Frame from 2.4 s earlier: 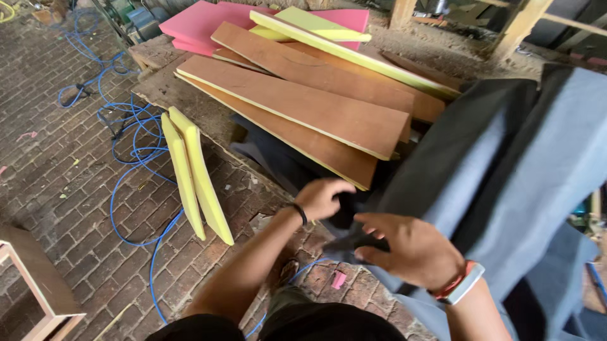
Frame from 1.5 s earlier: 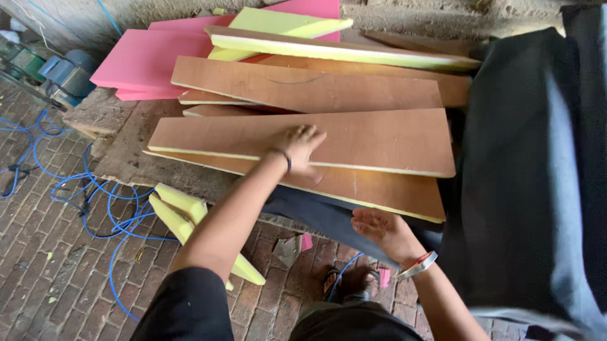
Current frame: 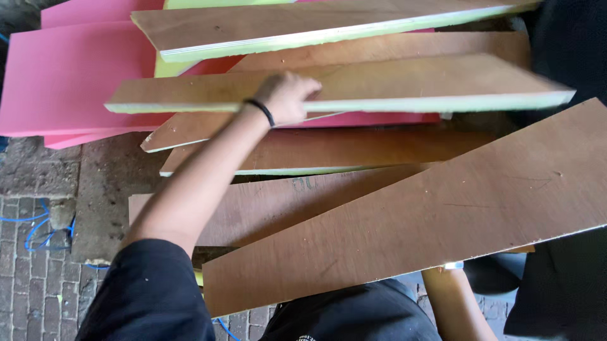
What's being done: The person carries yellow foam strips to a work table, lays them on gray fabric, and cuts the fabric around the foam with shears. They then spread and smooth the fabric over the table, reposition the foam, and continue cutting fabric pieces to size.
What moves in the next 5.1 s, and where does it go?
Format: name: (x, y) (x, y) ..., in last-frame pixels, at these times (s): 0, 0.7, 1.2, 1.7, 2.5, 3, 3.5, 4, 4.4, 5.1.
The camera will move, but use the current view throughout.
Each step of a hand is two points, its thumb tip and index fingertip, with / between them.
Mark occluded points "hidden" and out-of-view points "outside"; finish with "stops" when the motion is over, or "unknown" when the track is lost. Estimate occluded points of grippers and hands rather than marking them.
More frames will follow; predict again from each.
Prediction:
tapered yellow foam-padded plywood panel: (417, 218) (401, 207) (410, 232) (456, 281) outside outside outside outside hidden hidden
tapered yellow foam-padded plywood panel: (327, 152) (327, 152) (336, 147) (337, 130) (361, 132) outside outside outside outside outside
foam-backed plywood panel with curved pen mark: (341, 87) (343, 79) (318, 101) (318, 101) (318, 101) hidden hidden hidden hidden hidden
left hand: (296, 106)/(310, 96) (302, 99)/(320, 82) (297, 152)/(302, 141) (304, 140)/(292, 120) (274, 254)/(225, 227) outside outside outside outside outside
right hand: (458, 199)/(438, 174) (460, 187)/(441, 164) (457, 190)/(437, 169) (466, 207)/(447, 185) outside outside outside outside outside outside

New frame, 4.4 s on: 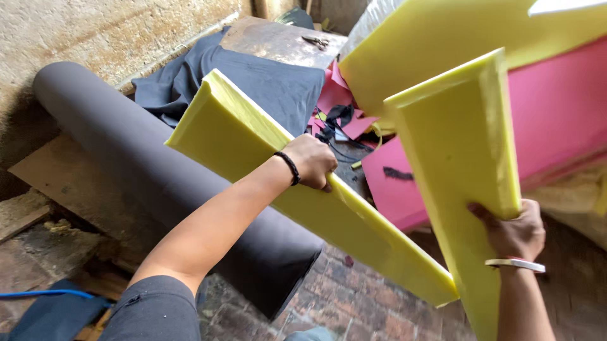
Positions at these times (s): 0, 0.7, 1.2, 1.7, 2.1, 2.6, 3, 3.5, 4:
tapered yellow foam-padded plywood panel: (469, 185) (340, 82) (292, 81) (266, 98) (262, 94) (257, 93) (244, 84) (236, 78) (236, 83)
tapered yellow foam-padded plywood panel: (303, 194) (264, 128) (207, 127) (206, 172) (189, 200) stops
large gray fabric sheet: (261, 90) (261, 90) (261, 90) (261, 90) (261, 90) (261, 90) (216, 99) (199, 108) (199, 100)
left hand: (327, 193)/(319, 175) (285, 102)/(277, 95) (247, 72)/(229, 69) (237, 103)/(230, 101) (280, 101)/(258, 99) (266, 101)/(246, 102) (200, 101)/(187, 103) (169, 92)/(165, 96) (228, 89)/(215, 91)
right hand: (470, 203)/(502, 206) (343, 79)/(360, 75) (280, 56)/(289, 57) (263, 76)/(264, 76) (296, 101)/(301, 101) (288, 92)/(294, 95) (266, 96)/(264, 82) (257, 98)/(256, 81) (254, 95)/(254, 78)

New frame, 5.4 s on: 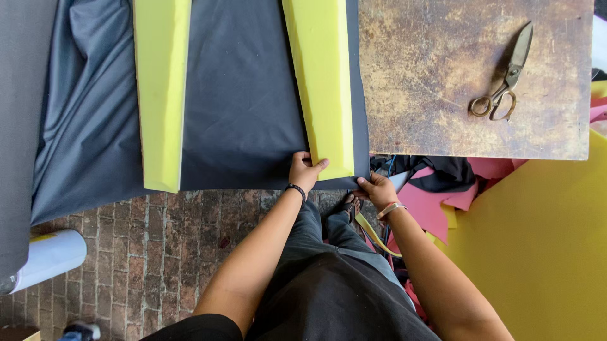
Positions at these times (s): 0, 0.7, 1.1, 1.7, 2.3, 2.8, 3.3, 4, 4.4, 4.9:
tapered yellow foam-padded plywood panel: (321, 71) (319, 52) (344, 45) stops
large metal shears: (508, 78) (508, 78) (508, 78) (519, 69) (377, 221) (308, 206) (302, 187) (295, 136) (289, 117) (284, 85)
large gray fabric sheet: (228, 99) (222, 65) (230, 67) (226, 86) (235, 113) (230, 112) (228, 95) (227, 71) (227, 61) (245, 32)
left hand: (332, 154)/(314, 149) (324, 159)/(320, 154) (298, 174)/(301, 181) (302, 181)/(297, 181) (295, 186)/(296, 191) (297, 188)/(302, 192) (295, 191)/(295, 198) (303, 199)/(303, 203) (289, 193)/(284, 202) (245, 68)/(242, 42)
right hand: (351, 169)/(346, 168) (360, 174)/(356, 176) (360, 178)/(356, 177) (488, 104)/(517, 86) (367, 256)/(374, 260) (293, 239)/(309, 248) (291, 208)/(303, 222) (284, 162)/(299, 176) (278, 138)/(295, 153) (272, 111)/(288, 128)

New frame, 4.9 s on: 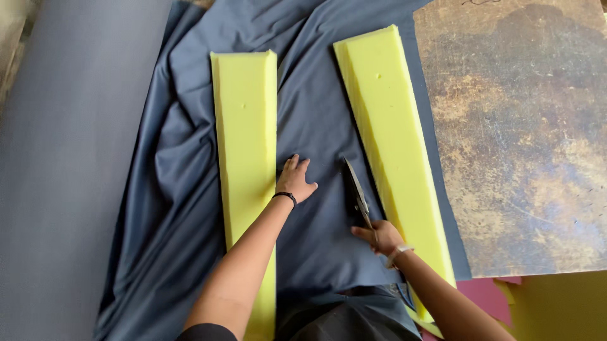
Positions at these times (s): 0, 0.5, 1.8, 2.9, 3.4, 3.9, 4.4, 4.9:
large metal shears: (361, 204) (353, 168) (325, 88) (308, 37) (323, 23) (358, 19) (392, 11) (421, 10)
large gray fabric sheet: (303, 147) (309, 187) (296, 139) (285, 52) (274, 58) (276, 60) (281, 68) (284, 86)
left hand: (314, 185)/(307, 160) (314, 156)/(307, 116) (291, 64)/(283, 68) (294, 62)/(290, 65) (290, 66)/(289, 69) (290, 65)/(286, 68) (287, 68)/(283, 70) (283, 68)/(279, 71)
right hand: (353, 230)/(366, 242) (341, 195)/(353, 212) (318, 124)/(332, 141) (296, 55)/(297, 77) (312, 30)/(306, 47) (347, 21)/(338, 38) (382, 14)/(373, 31) (407, 20)/(401, 39)

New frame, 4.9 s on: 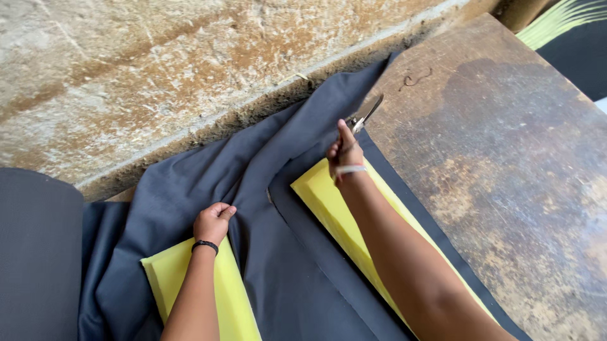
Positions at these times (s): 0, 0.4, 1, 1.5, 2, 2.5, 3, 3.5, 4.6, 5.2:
tapered yellow foam-padded plywood panel: (356, 232) (356, 232) (468, 334) outside outside outside stops
large metal shears: (360, 123) (535, 210) (597, 259) stops
cut strip of gray fabric: (318, 242) (318, 242) (318, 242) (380, 284) (353, 168) (418, 222) (461, 206) (545, 298) (459, 310) (499, 315)
large gray fabric sheet: (242, 204) (259, 242) (254, 309) stops
left hand: (233, 208)/(229, 211) (245, 210)/(231, 203) outside outside outside outside (370, 253)/(389, 238) (356, 227)/(345, 213) outside outside
right hand: (343, 119)/(345, 136) (512, 233)/(523, 250) outside outside outside outside outside outside outside outside

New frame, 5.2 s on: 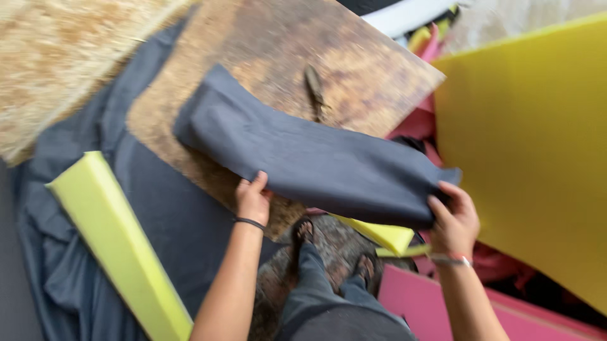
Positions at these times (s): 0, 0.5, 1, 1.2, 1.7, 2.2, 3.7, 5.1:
cut strip of gray fabric: (308, 161) (297, 169) (291, 168) (287, 166) (287, 163) (289, 161) outside outside
left hand: (264, 173)/(261, 167) (289, 200)/(285, 201) (300, 214)/(297, 215) (301, 214)/(298, 216) (293, 196)/(288, 187) (246, 144)/(222, 130) outside outside
right hand: (430, 200)/(441, 186) (419, 226)/(436, 216) (415, 235)/(432, 225) (408, 236)/(421, 227) (371, 207)/(378, 198) (359, 194)/(377, 193) outside outside

